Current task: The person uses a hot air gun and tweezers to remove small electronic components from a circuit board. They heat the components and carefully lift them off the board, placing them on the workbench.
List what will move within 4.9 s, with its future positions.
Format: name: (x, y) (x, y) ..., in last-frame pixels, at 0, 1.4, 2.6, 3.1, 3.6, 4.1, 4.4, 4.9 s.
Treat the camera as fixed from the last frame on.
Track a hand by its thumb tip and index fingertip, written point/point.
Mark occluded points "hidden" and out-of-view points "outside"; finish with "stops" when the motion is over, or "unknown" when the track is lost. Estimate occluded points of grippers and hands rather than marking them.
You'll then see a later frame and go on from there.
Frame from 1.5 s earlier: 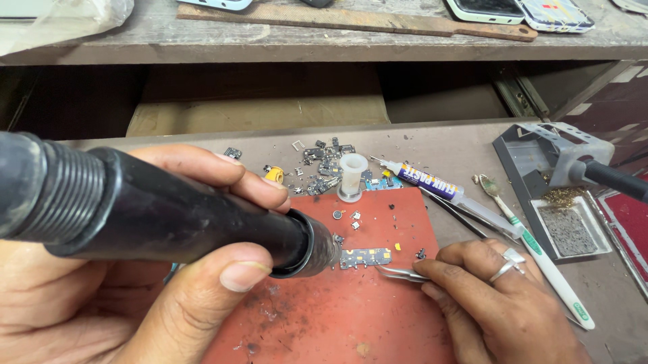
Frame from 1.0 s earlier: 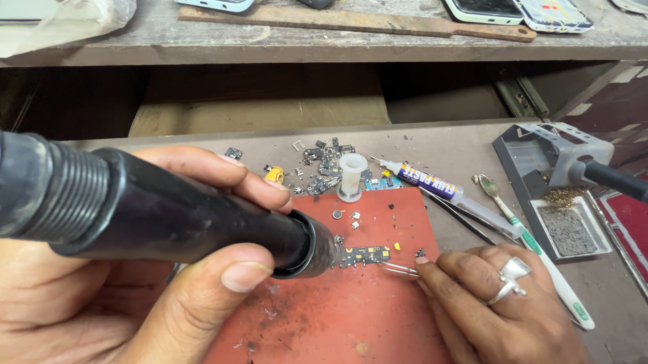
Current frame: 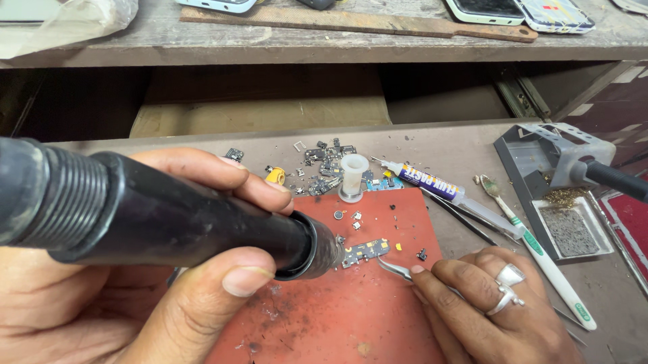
black hot air gun: (172, 221) (161, 221) (163, 231) (160, 231) (152, 233) (155, 233) stops
curved metal tweezers: (404, 272) (429, 286) (398, 281) (403, 235) (402, 236) (410, 246) (415, 280) (379, 297)
left hand: (257, 251)/(219, 174) (256, 240)/(204, 167) (256, 252)/(209, 175) (261, 251)/(207, 173) (258, 248)/(200, 175) (251, 259)/(203, 178) (257, 258)/(206, 176) (250, 264)/(208, 180)
right hand: (421, 292)/(421, 270) (452, 297)/(452, 284) (433, 278)/(413, 264) (452, 244)/(420, 227) (446, 246)/(417, 231) (438, 260)/(428, 244) (424, 285)/(433, 277) (404, 306)/(404, 294)

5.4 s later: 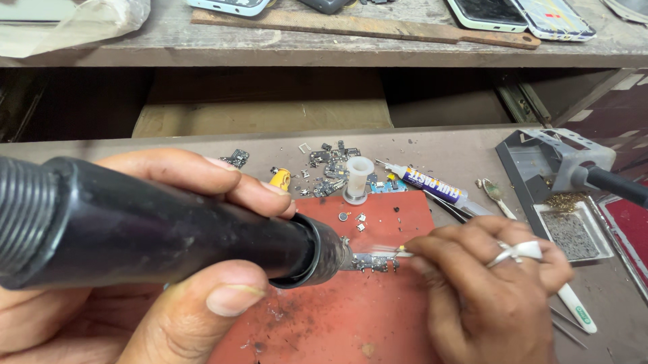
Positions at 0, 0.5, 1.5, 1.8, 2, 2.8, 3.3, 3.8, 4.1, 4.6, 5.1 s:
black hot air gun: (162, 235) (174, 230) (169, 232) (168, 231) (164, 231) (161, 233) (168, 230) (162, 233) (161, 232) (177, 230) (178, 231)
curved metal tweezers: (395, 252) (411, 240) (396, 220) (392, 219) (395, 226) (408, 225) (400, 232) (395, 231) (396, 231) (406, 259) (400, 268)
small silver charging connector: (360, 227) (360, 227) (360, 227) (360, 227) (355, 228) (355, 229) (355, 229) (355, 229) (356, 235) (366, 259) (363, 266)
left hand: (267, 264)/(216, 171) (271, 260)/(221, 174) (254, 265)/(217, 181) (264, 269)/(220, 177) (262, 262)/(215, 175) (256, 265)/(210, 177) (260, 261)/(219, 177) (257, 263)/(211, 176) (254, 266)/(213, 180) stops
right hand: (424, 263)/(417, 249) (433, 252)/(433, 241) (425, 234)/(410, 215) (415, 233)/(401, 214) (423, 243)/(411, 225) (433, 244)/(425, 222) (424, 250)/(417, 230) (427, 243)/(408, 224) (426, 241)/(411, 224) (437, 271)/(427, 251) (428, 276)/(423, 261)

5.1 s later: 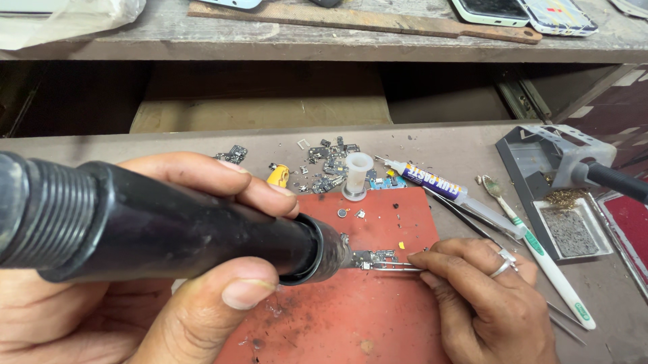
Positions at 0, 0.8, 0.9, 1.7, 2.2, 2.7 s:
black hot air gun: (179, 232) (178, 234) (178, 234) (183, 233) (183, 237) (200, 235)
left hand: (255, 270)/(222, 181) (261, 271)/(228, 181) (262, 272)/(229, 184) (262, 270)/(229, 180) (275, 276)/(232, 185) (271, 259)/(243, 191)
right hand: (429, 275)/(424, 260) (447, 284)/(423, 263) (447, 283)/(422, 263) (448, 286)/(425, 259) (439, 277)/(437, 268) (411, 287)/(408, 268)

